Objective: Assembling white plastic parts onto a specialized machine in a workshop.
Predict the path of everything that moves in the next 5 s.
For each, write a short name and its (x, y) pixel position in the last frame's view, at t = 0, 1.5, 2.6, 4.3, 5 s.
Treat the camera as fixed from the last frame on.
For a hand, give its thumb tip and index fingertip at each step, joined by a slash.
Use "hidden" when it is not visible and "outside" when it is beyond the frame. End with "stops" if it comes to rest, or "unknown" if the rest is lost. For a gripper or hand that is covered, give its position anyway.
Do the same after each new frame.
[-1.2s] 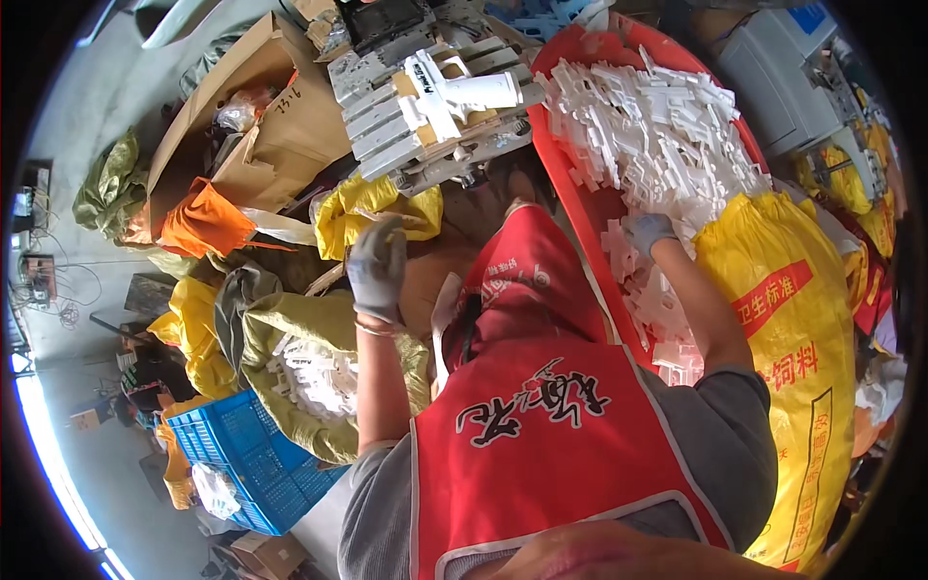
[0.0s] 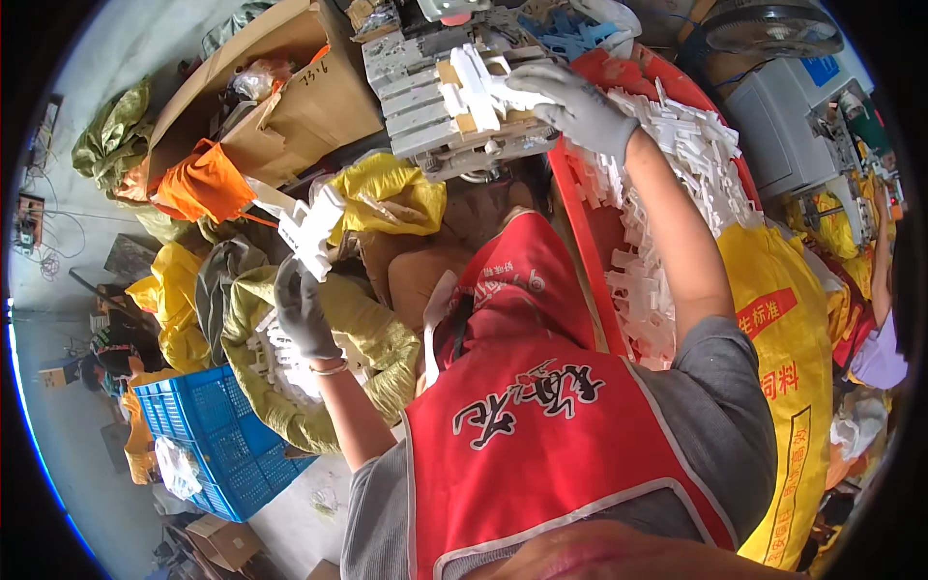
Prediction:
white plastic toy gun shell: (486, 87) (449, 102) (360, 123) hidden hidden
left hand: (305, 272)/(296, 261) (289, 313)/(282, 306) (349, 164)/(332, 151) (346, 264)/(344, 251) (452, 106)/(446, 83)
right hand: (541, 103)/(512, 77) (619, 183)/(620, 157) (548, 106)/(536, 71) (580, 199)/(603, 191) (650, 177)/(653, 151)

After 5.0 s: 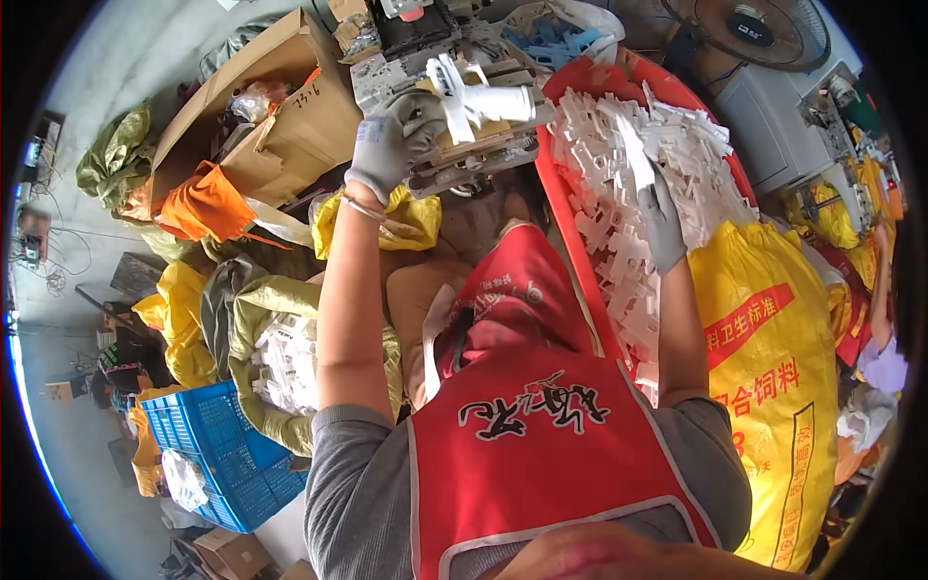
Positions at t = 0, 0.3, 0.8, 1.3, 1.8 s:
white plastic toy gun shell: (471, 100) (378, 151) hidden hidden hidden
white plastic toy gun shell: (635, 154) (496, 94) (473, 109) stops
left hand: (435, 129)/(429, 106) (356, 192)/(339, 173) (247, 356)/(238, 350) (293, 312)/(289, 298) (334, 246)/(333, 231)
right hand: (638, 186)/(641, 159) (545, 124)/(531, 88) (599, 134)/(597, 117) (580, 174)/(580, 146) (633, 249)/(631, 230)

